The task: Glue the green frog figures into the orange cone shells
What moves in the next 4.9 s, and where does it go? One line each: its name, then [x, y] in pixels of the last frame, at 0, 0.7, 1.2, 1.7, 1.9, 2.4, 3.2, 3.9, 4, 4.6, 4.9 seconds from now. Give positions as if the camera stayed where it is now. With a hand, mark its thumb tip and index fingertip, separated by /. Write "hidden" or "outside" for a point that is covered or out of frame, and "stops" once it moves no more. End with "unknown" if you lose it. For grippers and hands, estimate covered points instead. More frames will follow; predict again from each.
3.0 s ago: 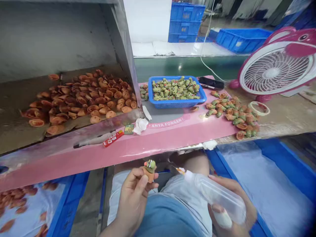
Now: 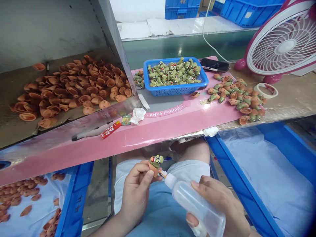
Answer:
green frog figure in orange cone shell: [156, 165] [155, 164] [152, 159] [140, 142] [143, 140] [147, 137] [158, 148] [160, 150] stops
translucent plastic glue bottle: [196, 203] [196, 201] [189, 134] [186, 110] [179, 102] stops
left hand: [152, 171]/[152, 175] [151, 170]/[151, 173] [150, 163]/[149, 167] [139, 145]/[139, 149] [141, 143]/[141, 147] [146, 138]/[146, 142] [156, 149]/[153, 151] [159, 153]/[155, 154] stops

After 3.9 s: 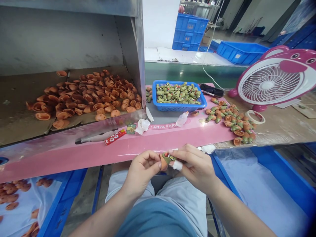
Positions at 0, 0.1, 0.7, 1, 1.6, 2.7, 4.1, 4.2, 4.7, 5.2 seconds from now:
green frog figure in orange cone shell: [167, 160] [167, 160] [168, 159] [169, 160] [170, 161] [171, 162] [175, 168] [176, 169] [177, 178] [175, 169]
left hand: [164, 162]/[161, 164] [164, 163]/[161, 164] [163, 161]/[162, 163] [164, 161]/[162, 165] [165, 160]/[163, 165] [166, 160]/[161, 160] [169, 174]/[176, 160] [169, 177]/[176, 160] [171, 183]/[176, 164] [168, 174]/[178, 161]
right hand: [174, 162]/[169, 153] [175, 162]/[169, 153] [177, 162]/[172, 153] [178, 164]/[173, 156] [178, 163]/[173, 156] [182, 167]/[176, 161] [183, 168]/[178, 158] [184, 170]/[180, 161] [192, 179]/[186, 176] [186, 169]/[179, 159]

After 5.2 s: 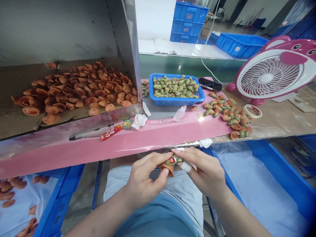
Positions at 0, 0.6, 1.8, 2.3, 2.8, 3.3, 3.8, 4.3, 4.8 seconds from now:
green frog figure in orange cone shell: [171, 163] [171, 159] [174, 170] [176, 171] [175, 170] [176, 168] [174, 163] [171, 167] [172, 194]
left hand: [165, 169]/[175, 155] [164, 167]/[174, 152] [172, 168]/[177, 167] [173, 169]/[177, 170] [174, 166]/[177, 167] [176, 172]/[175, 165] [171, 164]/[171, 161] [167, 168]/[167, 167] [171, 189]/[167, 192]
right hand: [183, 163]/[176, 153] [175, 169]/[176, 149] [178, 175]/[184, 174] [179, 180]/[186, 178] [178, 176]/[186, 176] [179, 171]/[188, 175] [189, 168]/[184, 163] [179, 175]/[175, 159] [180, 203]/[180, 186]

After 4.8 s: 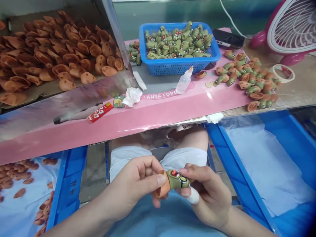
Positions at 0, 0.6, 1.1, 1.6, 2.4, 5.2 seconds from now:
green frog figure in orange cone shell: [172, 181] [206, 189] [198, 182] [142, 150] [145, 153] [155, 164]
translucent plastic glue bottle: [184, 82] [184, 82] [184, 82] [182, 81] hidden [199, 214]
left hand: [170, 176]/[166, 179] [201, 184]/[197, 186] [196, 176]/[193, 177] [141, 151]/[144, 152] [142, 154]/[142, 154] [149, 168]/[149, 161]
right hand: [182, 191]/[183, 173] [216, 203]/[220, 183] [230, 171]/[232, 148] [177, 90]/[181, 83] unknown

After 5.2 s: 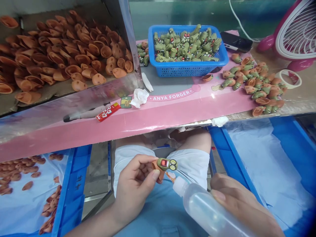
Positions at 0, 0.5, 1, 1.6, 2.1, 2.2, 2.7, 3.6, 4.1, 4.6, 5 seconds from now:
green frog figure in orange cone shell: [163, 165] [163, 165] [134, 135] [141, 138] [166, 143] [168, 142] [170, 146] [168, 149] [168, 149] [171, 147] [171, 148]
translucent plastic glue bottle: [210, 214] [219, 176] [224, 151] [201, 96] [203, 95] stops
left hand: [158, 169]/[158, 162] [157, 168]/[156, 161] [133, 136]/[134, 138] [132, 139]/[134, 139] [158, 145]/[160, 142] [159, 146]/[162, 141] [163, 149]/[163, 144] [163, 150]/[162, 147] [163, 150]/[163, 146] [165, 150]/[164, 146] [166, 149]/[165, 146]

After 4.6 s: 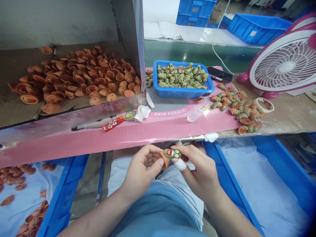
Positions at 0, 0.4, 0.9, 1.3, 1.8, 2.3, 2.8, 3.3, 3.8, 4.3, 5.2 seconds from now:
green frog figure in orange cone shell: [169, 155] [170, 156] [171, 156] [171, 157] [172, 159] [174, 161] [174, 162] [177, 160] [178, 161] [178, 161] [176, 159]
left hand: [165, 159]/[164, 155] [166, 158]/[165, 155] [166, 158]/[165, 157] [166, 159]/[165, 157] [166, 160]/[166, 158] [167, 161]/[168, 161] [168, 162]/[169, 163] [173, 163]/[173, 160] [174, 163]/[174, 162] [171, 162]/[173, 157] [169, 166]/[172, 159]
right hand: [176, 160]/[171, 150] [179, 160]/[172, 149] [180, 161]/[172, 150] [180, 161]/[172, 151] [179, 163]/[174, 152] [181, 165]/[175, 153] [182, 166]/[176, 155] [184, 164]/[179, 154] [184, 166]/[180, 155] [184, 168]/[182, 155] [180, 177]/[178, 151]

